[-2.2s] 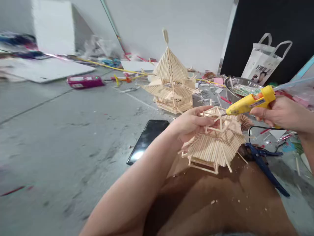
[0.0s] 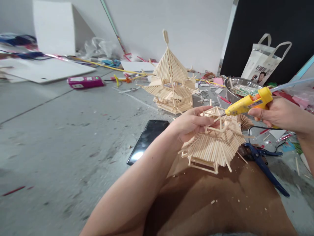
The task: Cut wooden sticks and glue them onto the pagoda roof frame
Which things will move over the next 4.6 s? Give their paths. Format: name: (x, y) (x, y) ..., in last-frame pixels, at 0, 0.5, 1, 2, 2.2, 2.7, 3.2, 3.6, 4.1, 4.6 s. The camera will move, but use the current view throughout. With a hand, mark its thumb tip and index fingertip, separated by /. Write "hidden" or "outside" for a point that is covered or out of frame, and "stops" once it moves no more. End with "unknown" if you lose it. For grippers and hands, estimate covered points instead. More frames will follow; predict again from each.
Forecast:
yellow hot glue gun: (251, 102) (254, 102) (254, 115) (254, 126) stops
left hand: (214, 122)/(215, 108) (214, 122)/(214, 107) (214, 122)/(214, 107) (208, 118)/(210, 108) (207, 116)/(209, 108) (190, 101)/(194, 99) (178, 98)/(180, 118) (171, 151)/(173, 150) (187, 153)/(189, 148) (192, 151)/(194, 146)
right hand: (246, 111)/(252, 119) (249, 111)/(258, 120) unknown

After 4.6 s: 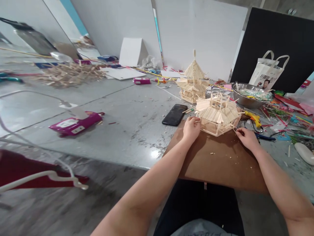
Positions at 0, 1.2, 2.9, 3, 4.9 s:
two-tier stick pagoda with spire: (194, 82) (194, 82) (194, 80) (194, 80) (186, 77)
left hand: (199, 123)/(201, 121) (200, 124)/(201, 120) (194, 96)/(192, 95) (194, 96)/(192, 94) (182, 86)/(181, 82)
right hand: (237, 133)/(235, 132) (236, 134)/(235, 133) (236, 136)/(235, 138) stops

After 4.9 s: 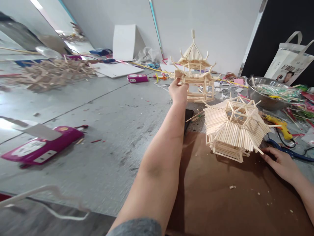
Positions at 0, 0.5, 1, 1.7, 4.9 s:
two-tier stick pagoda with spire: (194, 72) (192, 70) (195, 74) (198, 73) (208, 73)
left hand: (188, 84)/(187, 79) (185, 83)/(184, 82) (184, 86)/(182, 86) (186, 87)/(187, 84) (202, 85)/(201, 78)

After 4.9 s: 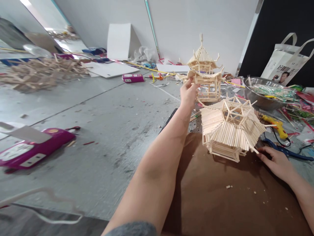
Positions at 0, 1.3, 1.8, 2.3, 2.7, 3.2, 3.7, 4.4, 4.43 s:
thin wooden stick: hidden hidden (255, 145) (255, 145) (254, 145) (286, 129) (249, 107) (245, 107) (245, 107)
right hand: (258, 154)/(256, 154) (257, 153)/(255, 153) (261, 149)/(258, 149) (280, 138)/(276, 137) (260, 152)/(259, 152) (306, 145)/(299, 145) (258, 117)/(253, 113) (253, 119)/(247, 114) (253, 119)/(247, 114)

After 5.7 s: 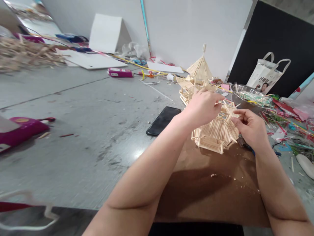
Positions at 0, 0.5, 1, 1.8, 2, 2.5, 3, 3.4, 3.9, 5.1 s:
two-tier stick pagoda with spire: (197, 79) (197, 79) (197, 79) (197, 79) (197, 79) (197, 79) (197, 79) (199, 79) (202, 79) (190, 75)
left hand: (219, 104)/(225, 102) (221, 102)/(224, 102) (222, 103)/(224, 101) (223, 111)/(231, 107) (222, 110)/(229, 108) (220, 107)/(227, 104) (187, 97)/(185, 94) (194, 97)/(193, 95) (194, 89)/(195, 88) (176, 68)/(185, 73)
right hand: (232, 119)/(232, 114) (229, 120)/(230, 114) (230, 119)/(231, 113) (230, 120)/(228, 118) (229, 122)/(227, 118) (231, 121)/(229, 118) (233, 119)/(231, 118) (233, 120)/(229, 118) stops

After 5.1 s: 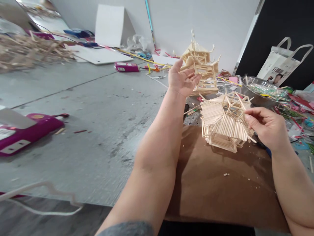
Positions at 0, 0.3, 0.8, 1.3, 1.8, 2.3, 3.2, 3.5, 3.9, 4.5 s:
two-tier stick pagoda with spire: (199, 66) (201, 68) (203, 68) (203, 67) (204, 66) (204, 66) (204, 72) (203, 73) (212, 74) (212, 74)
thin wooden stick: (242, 105) (242, 104) (243, 104) (243, 103) (249, 103) (255, 101) (252, 101) (254, 99) (259, 100) (271, 121)
left hand: (185, 57)/(193, 63) (182, 57)/(191, 63) (178, 61)/(185, 62) (181, 64)/(186, 64) (184, 66)/(189, 69) (185, 68)/(191, 70) (188, 85)/(190, 87) (192, 90)/(190, 89) (178, 86)/(178, 81) (273, 144)/(271, 139)
right hand: (246, 118)/(243, 114) (246, 118)/(243, 114) (247, 116)/(243, 114) (248, 117)/(244, 114) (259, 114)/(253, 112) (265, 110)/(260, 107) (267, 108)/(262, 106) (268, 108)/(262, 105) (274, 108)/(267, 104) (286, 129)/(280, 124)

